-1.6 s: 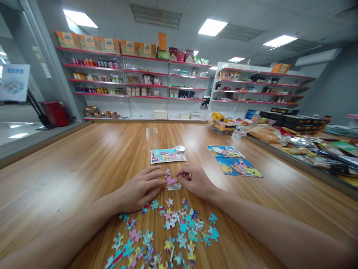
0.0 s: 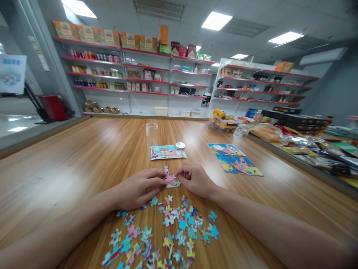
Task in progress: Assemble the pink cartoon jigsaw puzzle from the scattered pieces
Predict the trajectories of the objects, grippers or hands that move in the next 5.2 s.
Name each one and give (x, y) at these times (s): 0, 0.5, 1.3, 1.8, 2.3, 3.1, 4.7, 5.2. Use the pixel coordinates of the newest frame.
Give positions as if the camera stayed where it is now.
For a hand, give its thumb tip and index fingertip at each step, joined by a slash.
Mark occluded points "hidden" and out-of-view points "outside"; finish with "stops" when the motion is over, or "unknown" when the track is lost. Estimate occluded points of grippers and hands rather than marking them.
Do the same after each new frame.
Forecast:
left hand: (158, 189)/(171, 185) (159, 188)/(171, 186) (160, 189)/(170, 188) (160, 189)/(170, 188) (160, 190)/(170, 188) (159, 181)/(168, 179) (147, 191)/(123, 187) (147, 185)/(125, 181)

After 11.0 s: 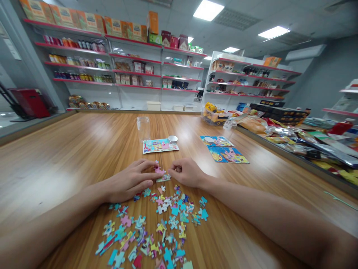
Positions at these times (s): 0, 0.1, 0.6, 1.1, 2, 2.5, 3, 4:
left hand: (152, 183)/(165, 177) (152, 182)/(165, 177) (152, 182)/(165, 175) (152, 183)/(164, 178) (147, 201)/(143, 196) (146, 224)/(135, 202) (144, 217)/(137, 202) (154, 191)/(153, 189)
right hand: (170, 171)/(175, 176) (170, 171)/(174, 176) (170, 170)/(174, 175) (171, 175)/(170, 176) (168, 184)/(165, 185) (164, 216)/(154, 219) (158, 232)/(150, 231) (171, 226)/(159, 220)

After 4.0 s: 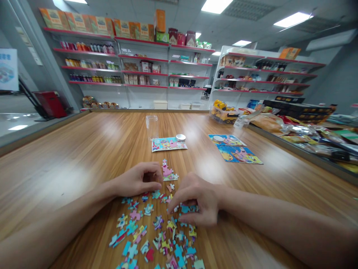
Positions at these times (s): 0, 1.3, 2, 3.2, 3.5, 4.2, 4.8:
left hand: (164, 188)/(162, 186) (165, 184)/(175, 181) (164, 183)/(174, 180) (161, 169)/(155, 179) (158, 194)/(161, 189) (165, 189)/(170, 185) (166, 187)/(170, 184)
right hand: (181, 223)/(169, 217) (173, 192)/(170, 192) (172, 195)/(170, 196) (178, 174)/(174, 174) (178, 174)/(175, 175) (177, 178)/(175, 181) (178, 165)/(178, 168)

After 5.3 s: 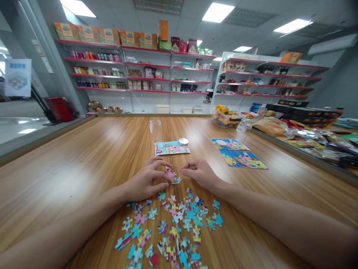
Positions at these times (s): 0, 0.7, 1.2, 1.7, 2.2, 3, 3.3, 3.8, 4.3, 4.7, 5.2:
left hand: (167, 186)/(172, 185) (168, 185)/(174, 183) (166, 177)/(169, 179) (140, 202)/(136, 196) (141, 217)/(138, 206) (158, 212)/(158, 206) (166, 192)/(172, 184) (169, 183)/(176, 177) (169, 186)/(174, 186) (168, 188)/(173, 186) (172, 215)/(183, 202)
right hand: (181, 172)/(182, 175) (182, 195)/(179, 199) (182, 193)/(179, 197) (180, 191)/(179, 195) (180, 186)/(179, 190) (182, 191)/(178, 195) (183, 195)/(180, 199) (181, 192)/(180, 196) (181, 185)/(180, 189) (184, 213)/(181, 220) (185, 205)/(181, 210)

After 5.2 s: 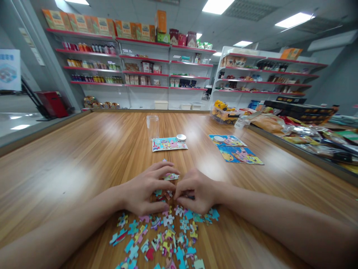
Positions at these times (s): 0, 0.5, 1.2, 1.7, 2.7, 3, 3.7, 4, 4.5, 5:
small turquoise puzzle piece: (124, 203) (124, 203) (124, 203) (124, 203) (124, 203) (124, 203) (124, 203) (124, 203) (124, 203) (136, 192)
left hand: (169, 209)/(179, 197) (165, 180)/(173, 174) (167, 191)/(177, 178) (167, 191)/(177, 177) (164, 194)/(177, 179) (161, 203)/(177, 175) (165, 183)/(172, 174) (166, 184)/(173, 175) (129, 209)/(134, 193) (133, 193)/(133, 190)
right hand: (182, 200)/(178, 205) (185, 179)/(187, 182) (182, 192)/(180, 190) (180, 194)/(179, 190) (176, 200)/(169, 198) (176, 203)/(169, 199) (173, 205)/(167, 201) (174, 206)/(168, 203) (175, 204)/(169, 202) (178, 190)/(174, 192)

